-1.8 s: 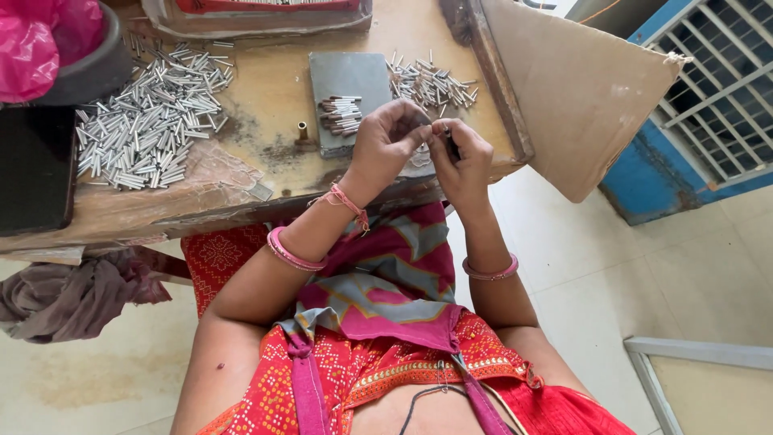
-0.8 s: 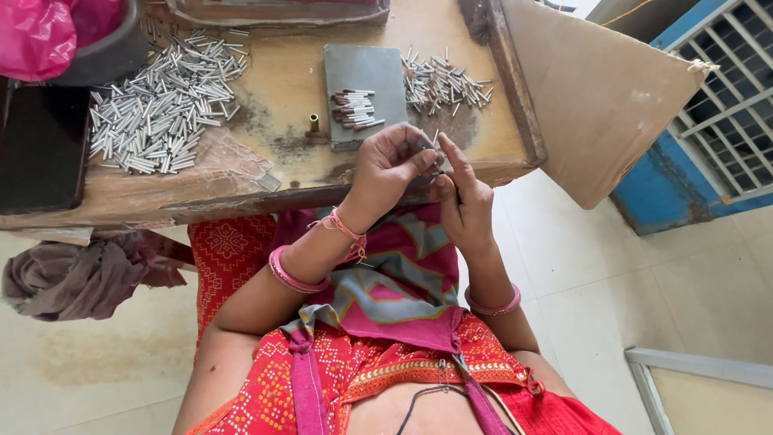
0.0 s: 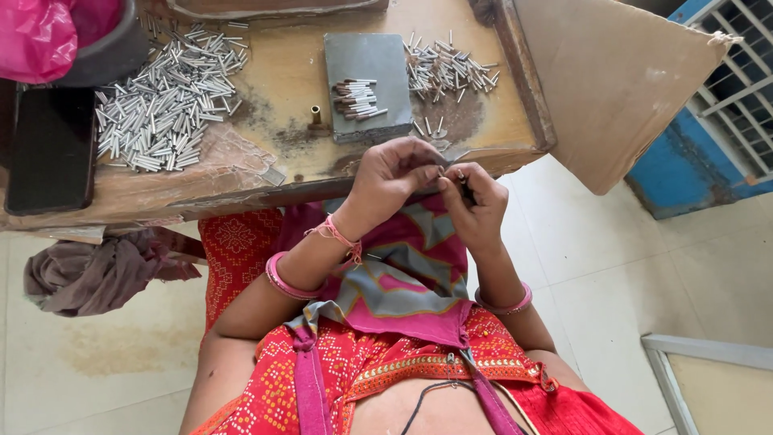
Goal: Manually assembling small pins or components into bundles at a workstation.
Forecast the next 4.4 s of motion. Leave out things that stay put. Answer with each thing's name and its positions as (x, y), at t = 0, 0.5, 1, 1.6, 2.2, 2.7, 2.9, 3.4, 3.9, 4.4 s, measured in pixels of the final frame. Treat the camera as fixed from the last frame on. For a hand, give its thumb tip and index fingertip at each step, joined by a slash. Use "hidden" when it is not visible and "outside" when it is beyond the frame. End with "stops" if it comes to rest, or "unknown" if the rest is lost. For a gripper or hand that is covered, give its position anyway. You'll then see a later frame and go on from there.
small black hand tool: (466, 193) (463, 189) (461, 201) (463, 175) (465, 153) (434, 165) (432, 169) (435, 178) (455, 200) (448, 206)
metal ferrule with bristles: (442, 172) (441, 169) (433, 177) (406, 142) hidden hidden hidden hidden hidden hidden
metal ferrule with bristles: (440, 124) (440, 124) (440, 124) (440, 135) (440, 144) (422, 131) (417, 133) (424, 162) (431, 180) (427, 185)
left hand: (434, 171)/(437, 161) (433, 167)/(434, 160) (435, 182)/(431, 177) (406, 146)/(397, 137) (428, 143)/(420, 131) (414, 138)/(414, 133) (413, 142)/(413, 136) (418, 162)/(420, 158) (424, 177)/(426, 169) (423, 178)/(420, 173)
right hand: (444, 178)/(448, 177) (443, 174)/(444, 176) (439, 187)/(442, 183) (450, 130)/(446, 123) (439, 149)/(444, 144) (437, 164)/(426, 137) (435, 166)/(428, 134) (428, 175)/(431, 135) (435, 186)/(436, 185) (431, 197)/(435, 193)

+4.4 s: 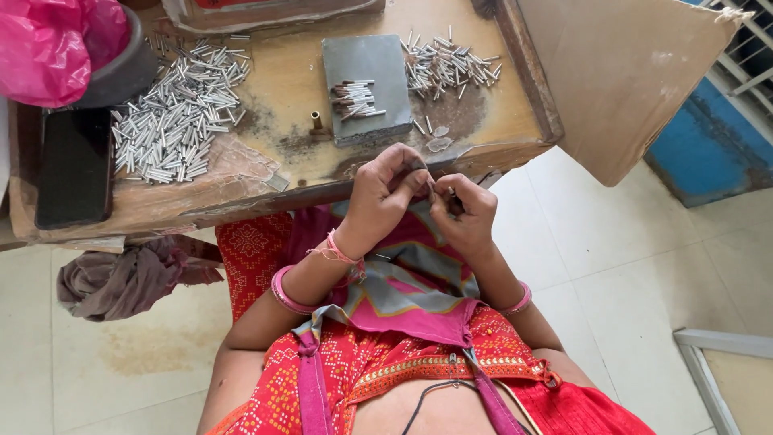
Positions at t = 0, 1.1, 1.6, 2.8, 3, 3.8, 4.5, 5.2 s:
small black hand tool: (453, 203) (468, 120) (444, 139) (456, 181) (457, 179) (457, 151) (431, 171) (458, 191)
metal ferrule with bristles: (429, 124) (429, 124) (422, 112) (428, 162) (431, 165) hidden hidden hidden
metal ferrule with bristles: (419, 126) (419, 126) (419, 126) (419, 126) (419, 126) (424, 144) (422, 157) (430, 173)
left hand: (425, 177)/(422, 172) (400, 116)/(398, 110) (418, 117)/(423, 103) (421, 153)/(418, 155) (427, 164)/(424, 155) (417, 142)/(411, 132) (418, 153)/(413, 151) (420, 167)/(422, 162)
right hand: (436, 195)/(439, 191) (449, 120)/(452, 122) (445, 137)/(435, 114) (435, 173)/(441, 174) (436, 169)/(436, 170) (428, 150)/(433, 148) (428, 171)/(422, 135) (434, 180)/(442, 181)

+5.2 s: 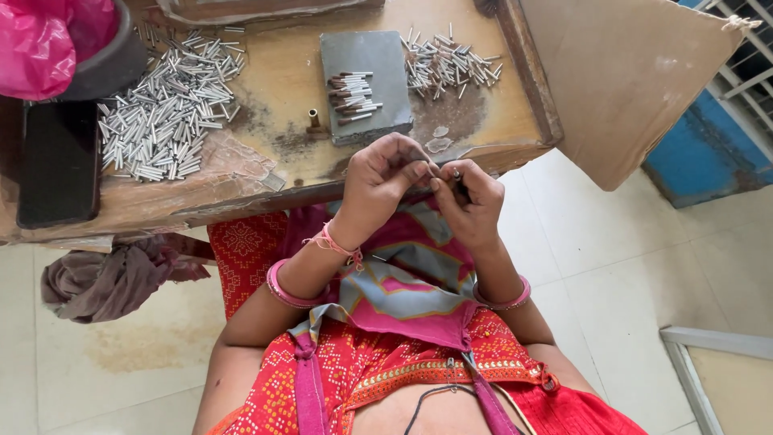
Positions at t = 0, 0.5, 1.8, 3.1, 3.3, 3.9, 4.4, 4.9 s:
small black hand tool: (460, 190) (457, 196) (439, 153) (463, 184) (459, 191) (468, 151) (476, 117) hidden
metal ferrule with bristles: hidden hidden (429, 134) (437, 160) (436, 169) hidden hidden hidden
metal ferrule with bristles: hidden hidden hidden hidden hidden hidden (443, 108) (421, 92)
left hand: (422, 164)/(423, 160) (428, 171)/(427, 164) (424, 134)/(423, 134) (429, 159)/(424, 152) (430, 162)/(429, 157) (374, 104)/(370, 92) (441, 92)/(436, 94) (412, 78)/(409, 81)
right hand: (435, 178)/(443, 179) (435, 184)/(439, 185) (439, 151)/(436, 135) (443, 169)/(445, 169) (436, 179)/(438, 177) (427, 85)/(428, 81) (450, 109)/(455, 103) (441, 115)/(428, 88)

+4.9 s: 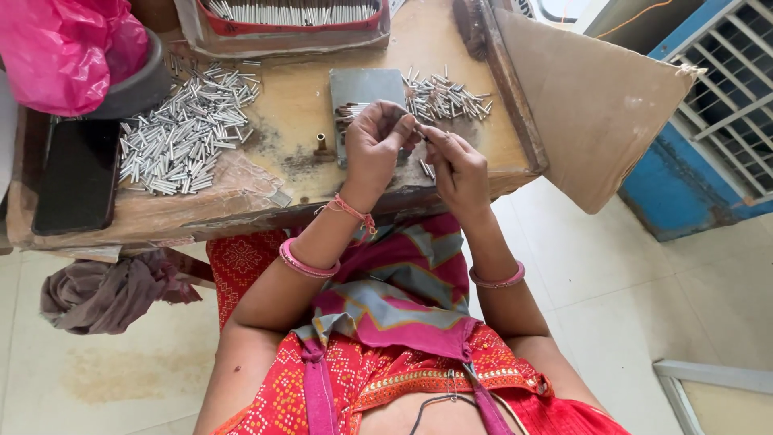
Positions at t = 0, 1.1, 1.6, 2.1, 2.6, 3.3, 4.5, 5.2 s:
small black hand tool: hidden (459, 202) (452, 212) (459, 141) (465, 155) (436, 168) (455, 201) (456, 153)
metal ferrule with bristles: (418, 128) (433, 183) (430, 192) (381, 134) hidden hidden hidden hidden
metal ferrule with bristles: hidden hidden hidden hidden (440, 142) (426, 144) (431, 184) hidden
left hand: (410, 116)/(407, 119) (426, 178)/(425, 175) (426, 187)/(425, 180) (380, 148)/(380, 138) (435, 138)/(431, 140) (418, 140)/(417, 143) (425, 179)/(419, 172) (392, 141)/(390, 130)
right hand: (436, 149)/(424, 125) (437, 191)/(442, 191) (433, 201)/(436, 202) (454, 140)/(461, 134) (442, 151)/(447, 145) (435, 166)/(432, 134) (436, 188)/(437, 190) (443, 147)/(450, 141)

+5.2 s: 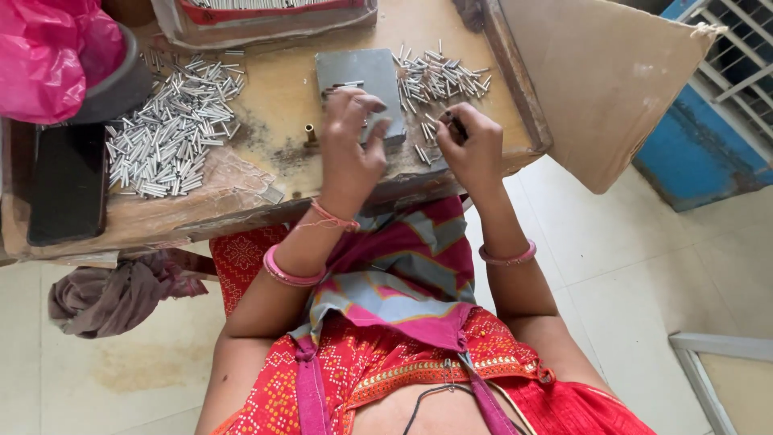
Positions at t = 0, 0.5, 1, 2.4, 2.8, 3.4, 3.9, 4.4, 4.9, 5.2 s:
small black hand tool: (455, 128) (431, 148) hidden (446, 172) (452, 119) (419, 147) (434, 172) (447, 175) (446, 172) (438, 129)
metal ferrule with bristles: hidden (422, 129) (418, 149) (420, 163) (358, 107) hidden hidden hidden hidden hidden
metal ferrule with bristles: hidden hidden hidden hidden hidden (404, 125) (413, 152) (420, 160) (423, 164) (369, 124)
left hand: (385, 120)/(381, 108) (418, 124)/(414, 126) (416, 153)/(412, 151) (411, 163)/(407, 154) (364, 114)/(359, 104) (394, 124)/(395, 119) (403, 141)/(402, 137) (410, 157)/(409, 152) (414, 169)/(410, 160) (368, 128)/(365, 116)
right hand: (441, 122)/(448, 116) (430, 144)/(424, 129) (423, 172)/(425, 131) (425, 160)/(430, 158) (448, 120)/(456, 117) (424, 152)/(409, 126) (421, 160)/(420, 121) (424, 169)/(430, 165) (427, 162)/(429, 160) (431, 125)/(443, 117)

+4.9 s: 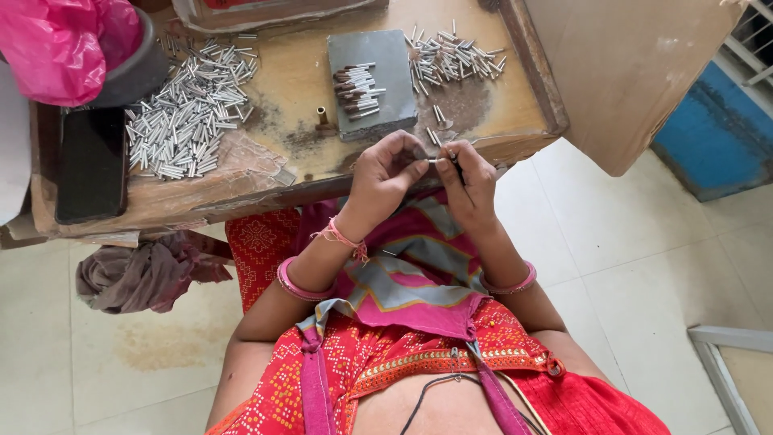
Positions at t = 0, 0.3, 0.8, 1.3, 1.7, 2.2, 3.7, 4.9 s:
small black hand tool: (458, 168) (451, 124) (472, 117) (494, 111) (501, 78) (435, 129) (471, 129) (432, 155)
metal ferrule with bristles: (434, 160) (379, 119) hidden hidden hidden hidden hidden hidden
metal ferrule with bristles: hidden hidden (440, 113) (466, 104) (461, 125) (421, 109) (397, 134) hidden
metal ferrule with bristles: hidden hidden hidden hidden hidden hidden (434, 122) (421, 135)
left hand: (424, 165)/(421, 155) (378, 123)/(375, 111) (415, 111)/(417, 97) (455, 100)/(449, 88) (458, 125)/(457, 127) (415, 103)/(414, 100) (393, 140)/(389, 132) (413, 127)/(409, 126)
right hand: (438, 158)/(440, 156) (443, 120)/(455, 111) (453, 114)/(464, 110) (474, 104)/(474, 104) (505, 80)/(499, 55) (436, 125)/(432, 107) (461, 111)/(461, 116) (435, 150)/(426, 130)

